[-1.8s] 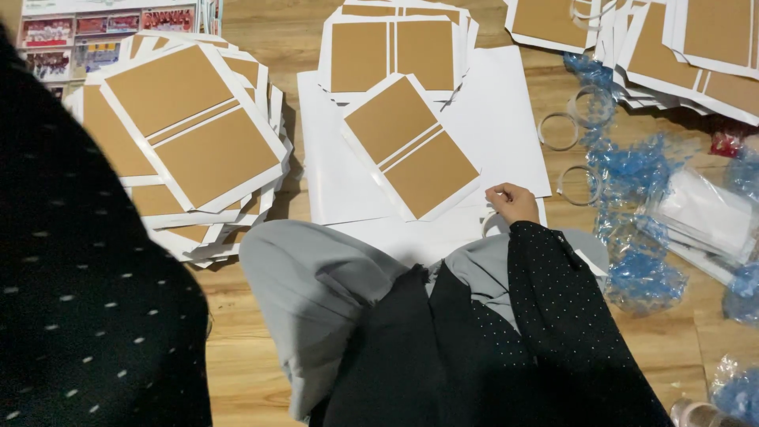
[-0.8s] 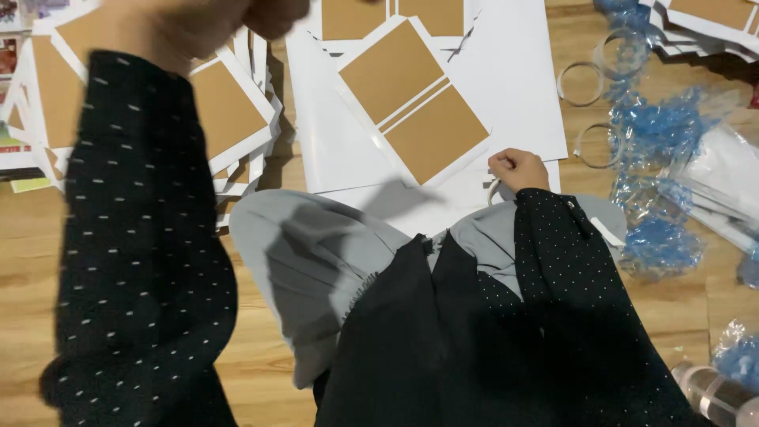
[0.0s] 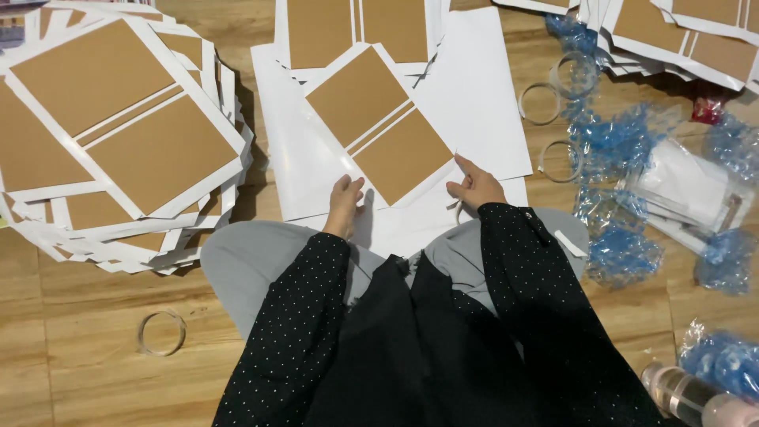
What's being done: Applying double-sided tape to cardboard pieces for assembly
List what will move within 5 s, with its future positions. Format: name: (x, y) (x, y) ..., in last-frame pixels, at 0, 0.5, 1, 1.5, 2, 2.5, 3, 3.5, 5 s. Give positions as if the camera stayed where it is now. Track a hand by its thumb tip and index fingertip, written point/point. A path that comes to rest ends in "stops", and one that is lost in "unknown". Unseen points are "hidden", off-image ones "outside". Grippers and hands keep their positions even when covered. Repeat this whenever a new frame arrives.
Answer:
brown cardboard cover with white border: (381, 127) (370, 108) (368, 107) (368, 107) (365, 108) (363, 104) (364, 102) (364, 102) (370, 103)
thin roll of double-sided tape: (464, 210) (445, 215) (427, 216) (426, 224) (436, 221) (405, 202) (405, 201) (405, 202) (453, 178)
left hand: (363, 179)/(346, 179) (374, 170)/(364, 158) (416, 212)/(414, 206) (402, 208)/(401, 192) (362, 196)/(360, 184) (363, 182)/(361, 176) (366, 183)/(363, 177) (365, 183)/(362, 177) (359, 179)/(361, 166)
right hand: (449, 187)/(458, 159) (432, 187)/(437, 161) (411, 191)/(413, 187) (411, 203)/(411, 200) (420, 199)/(423, 197) (382, 182)/(384, 180) (383, 183)/(384, 181) (382, 180)/(385, 181) (432, 160)/(435, 157)

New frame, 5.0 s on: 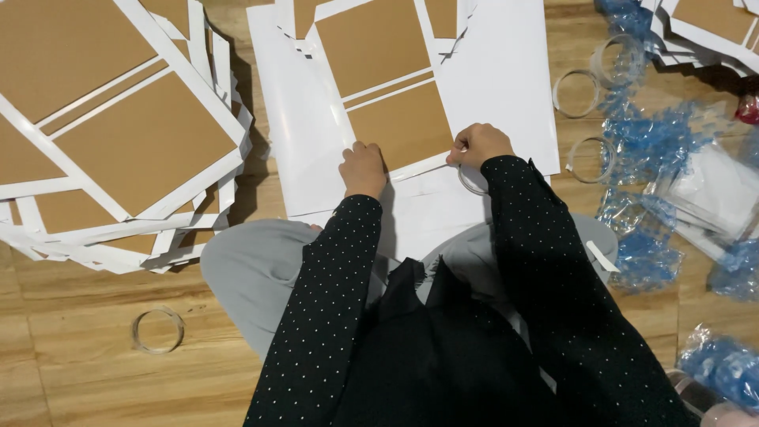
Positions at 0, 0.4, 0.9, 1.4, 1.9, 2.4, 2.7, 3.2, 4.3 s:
brown cardboard cover with white border: (388, 89) (389, 89) (388, 90) (388, 90) (389, 90) (386, 91) (385, 90) (386, 92) (436, 126)
thin roll of double-sided tape: (474, 178) (474, 179) (472, 180) (471, 180) (469, 184) (500, 144) (490, 150) (466, 189) (465, 234)
left hand: (369, 172)/(372, 158) (370, 173)/(372, 159) (370, 172)/(372, 160) (370, 171)/(372, 161) (435, 182)/(444, 160) (428, 190)/(438, 166) (428, 193)/(440, 164) (374, 153)/(351, 137) (386, 134)/(386, 112)
right hand: (452, 157)/(456, 154) (459, 155)/(459, 156) (460, 153)/(460, 158) (460, 153)/(460, 159) (458, 156)/(460, 158) (455, 140)/(450, 144) (481, 85)/(493, 93) (452, 123)/(461, 150) (459, 191)/(454, 187)

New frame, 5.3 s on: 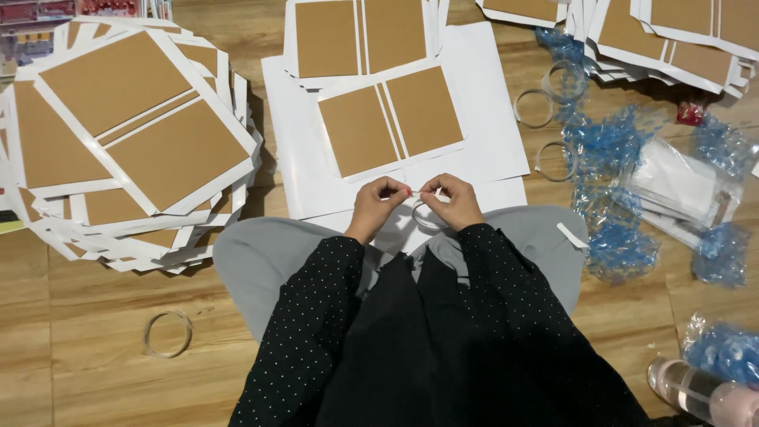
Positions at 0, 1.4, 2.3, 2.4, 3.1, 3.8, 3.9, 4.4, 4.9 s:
thin roll of double-sided tape: (431, 216) (383, 191) (383, 192) (383, 192) (383, 193) (425, 170) (441, 161) (490, 146) (485, 153)
left hand: (411, 193)/(408, 188) (336, 173)/(344, 166) (332, 175)/(343, 166) (332, 176)/(344, 165) (348, 178)/(342, 167) (346, 173)/(346, 154) (344, 171)/(345, 154) (344, 167)/(346, 152) (349, 179)/(343, 156)
right hand: (421, 196)/(421, 190) (362, 173)/(365, 172) (365, 173)/(364, 174) (365, 172)/(365, 174) (364, 171)/(366, 173) (395, 163)/(399, 151) (409, 150)/(418, 144) (464, 139)/(469, 133) (470, 136)/(473, 138)

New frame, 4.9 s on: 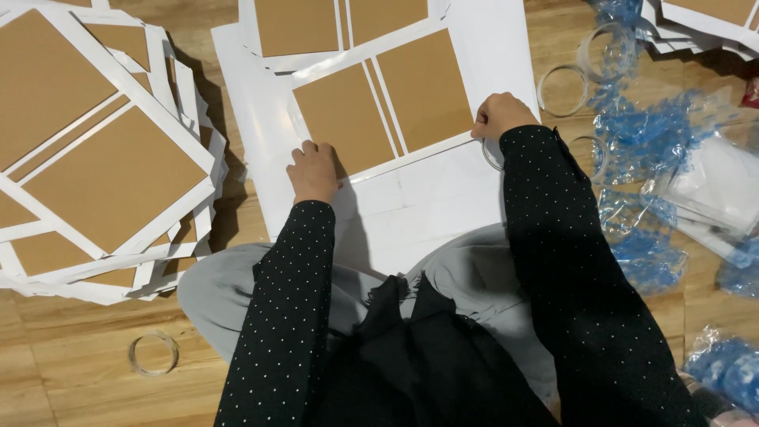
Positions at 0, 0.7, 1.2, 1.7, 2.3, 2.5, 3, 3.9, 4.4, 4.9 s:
brown cardboard cover with white border: (383, 108) (385, 108) (386, 108) (374, 124) (372, 127) (371, 127) (372, 125) (367, 124) (369, 125) (368, 131)
thin roll of double-sided tape: (495, 152) (493, 152) (488, 156) (506, 177) (507, 179) (508, 178) (510, 180) (509, 173) (536, 143) (481, 197)
left hand: (332, 185)/(324, 158) (328, 181)/(325, 158) (326, 179)/(325, 158) (443, 193)/(446, 163) (354, 216)/(326, 196) (404, 200)/(403, 173) (432, 207)/(447, 176) (430, 205)/(444, 177) (428, 200)/(443, 172) (421, 206)/(405, 168)
right hand: (478, 130)/(481, 131) (480, 127)/(482, 130) (483, 127)/(482, 127) (463, 159)/(461, 158) (463, 164)/(459, 160) (461, 163)/(461, 162) (459, 167)/(461, 165) (454, 165)/(457, 161) (537, 102)/(544, 99) (459, 124)/(466, 141)

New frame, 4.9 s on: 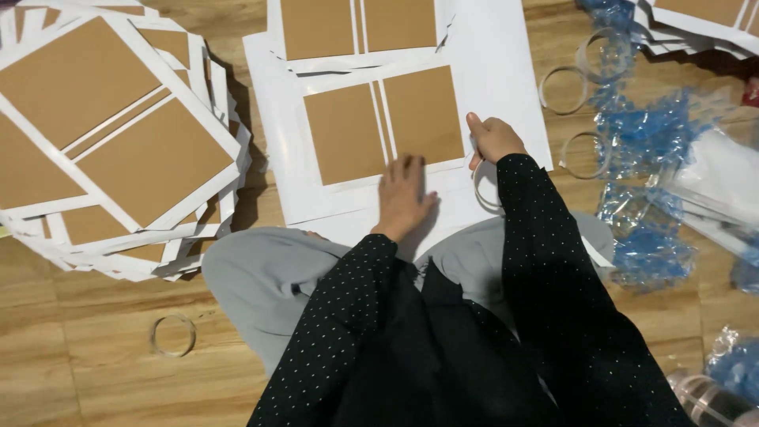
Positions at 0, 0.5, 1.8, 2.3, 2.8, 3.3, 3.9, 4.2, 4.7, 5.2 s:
brown cardboard cover with white border: (384, 126) (391, 146) (377, 102) stops
thin roll of double-sided tape: (491, 186) (477, 203) (437, 204) (451, 225) (420, 199) (413, 201) (411, 202) (409, 202) (408, 201) (437, 186)
left hand: (433, 193)/(418, 158) (332, 169)/(307, 169) (420, 193)/(415, 193) (366, 208)/(354, 202) (368, 188)/(367, 181) (370, 188)/(368, 181) (369, 190)/(368, 182) (369, 190)/(368, 181) (375, 187)/(368, 174) (363, 176)/(365, 166)
right hand: (469, 115)/(476, 135) (439, 176)/(469, 150) (429, 185)/(423, 184) (430, 211)/(435, 208) (393, 185)/(398, 178) (388, 180)/(393, 178) (389, 182)/(391, 179) (389, 180)/(391, 179) (389, 177)/(392, 179) (405, 173)/(413, 164)

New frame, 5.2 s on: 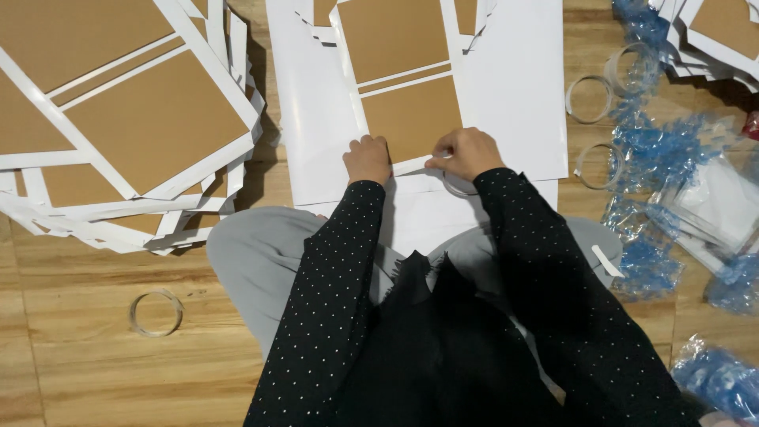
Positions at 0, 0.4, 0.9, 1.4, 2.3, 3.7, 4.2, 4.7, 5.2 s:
thin roll of double-sided tape: (459, 180) (493, 170) (486, 179) (483, 181) (481, 181) (485, 198) (494, 198) (497, 191) (493, 186)
left hand: (376, 160)/(379, 150) (377, 163)/(378, 150) (380, 165)/(379, 153) (379, 166)/(379, 152) (375, 159)/(377, 149) (399, 205)/(405, 188) (396, 196)/(402, 182) (396, 201)/(403, 185) (396, 202)/(402, 192)
right hand: (429, 163)/(437, 154) (468, 153)/(474, 148) (467, 156)/(468, 151) (471, 156)/(470, 156) (470, 154)/(468, 155) (472, 173)/(473, 170) (475, 176)/(476, 172) (472, 171)/(476, 168) (473, 165)/(476, 161)

